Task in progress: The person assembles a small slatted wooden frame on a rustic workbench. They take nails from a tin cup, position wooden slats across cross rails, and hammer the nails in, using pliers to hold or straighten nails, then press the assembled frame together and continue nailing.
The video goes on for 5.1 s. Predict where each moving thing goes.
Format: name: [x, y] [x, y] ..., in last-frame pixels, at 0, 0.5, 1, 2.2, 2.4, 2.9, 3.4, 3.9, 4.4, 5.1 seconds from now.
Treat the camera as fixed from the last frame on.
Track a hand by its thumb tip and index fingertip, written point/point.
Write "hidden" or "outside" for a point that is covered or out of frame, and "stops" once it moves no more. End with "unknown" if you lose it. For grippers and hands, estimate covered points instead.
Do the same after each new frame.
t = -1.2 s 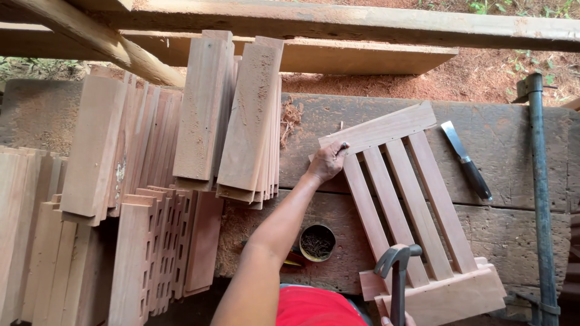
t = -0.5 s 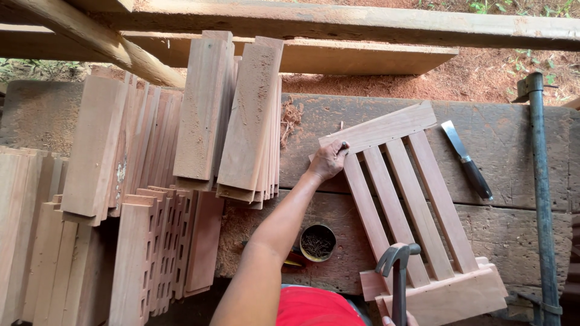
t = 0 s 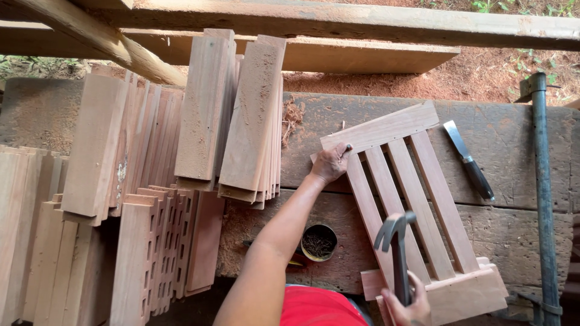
claw hammer with black handle: [399, 255] [404, 193] [390, 223] [403, 241] [399, 232] [401, 195] [396, 199] [404, 250] [410, 264] [408, 217]
small metal nail punch: [347, 149] [350, 153] [350, 153] [347, 149] [348, 150] [352, 154] [346, 148] [347, 144] [372, 142] [373, 146]
left hand: [345, 151]/[349, 148] [348, 157]/[351, 151] [348, 156]/[353, 151] [347, 152]/[349, 148] [347, 151]/[350, 148] [347, 155]/[351, 154] [344, 152]/[349, 148] [348, 148]/[352, 143] [373, 146]/[376, 141] [371, 149]/[376, 144]
right hand: [383, 293]/[405, 272] [393, 219]/[402, 215] [384, 240]/[387, 232] [395, 258]/[394, 250] [392, 250]/[393, 241] [391, 213]/[397, 203] [390, 218]/[394, 208] [397, 266]/[393, 264] [401, 284]/[399, 280] [404, 233]/[408, 222]

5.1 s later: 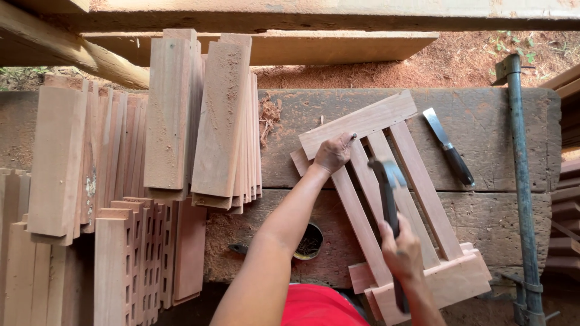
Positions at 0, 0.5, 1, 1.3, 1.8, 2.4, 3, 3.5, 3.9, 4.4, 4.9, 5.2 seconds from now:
claw hammer with black handle: [389, 210] [377, 170] [404, 245] [405, 252] [414, 242] [402, 160] [416, 240] [426, 248] [432, 224] [438, 155] [431, 151] [434, 222]
small metal nail punch: [351, 139] [348, 138] [366, 123] [378, 121] [377, 124] [378, 124] [396, 110] [403, 111] [404, 113] [410, 116] [407, 115] [389, 105]
left hand: [349, 141]/[354, 136] [350, 142]/[352, 136] [368, 126]/[371, 120] [379, 124]/[383, 120] [378, 124]/[382, 123] [381, 127]/[384, 128] [397, 112]/[402, 107] [404, 114]/[407, 111] [404, 114]/[407, 113] [410, 116]/[412, 117] [409, 116]/[411, 118] [398, 106]/[400, 103]
right hand: [386, 226]/[389, 214] [372, 185]/[379, 183] [399, 264]/[398, 256] [400, 271]/[395, 270] [408, 260]/[403, 258] [396, 177]/[401, 174] [410, 258]/[406, 255] [420, 265]/[415, 262] [427, 240]/[420, 237] [428, 166]/[434, 166] [427, 165]/[433, 170] [427, 242]/[420, 246]

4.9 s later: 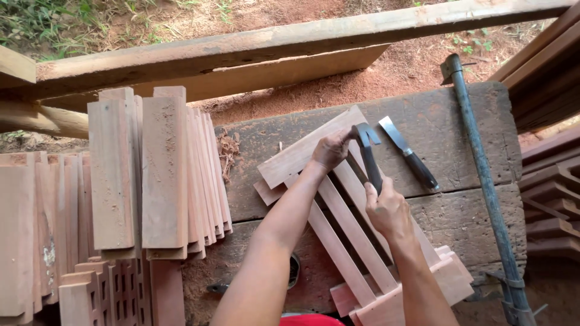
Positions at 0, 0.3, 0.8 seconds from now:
claw hammer with black handle: [372, 169] [392, 238] [339, 310]
small metal nail punch: [349, 135] [328, 129] [261, 323]
left hand: [351, 136]/[353, 138] [336, 129]/[339, 126] outside/[266, 314]
right hand: [369, 185]/[379, 187] [389, 260]/[384, 264] outside/[343, 315]

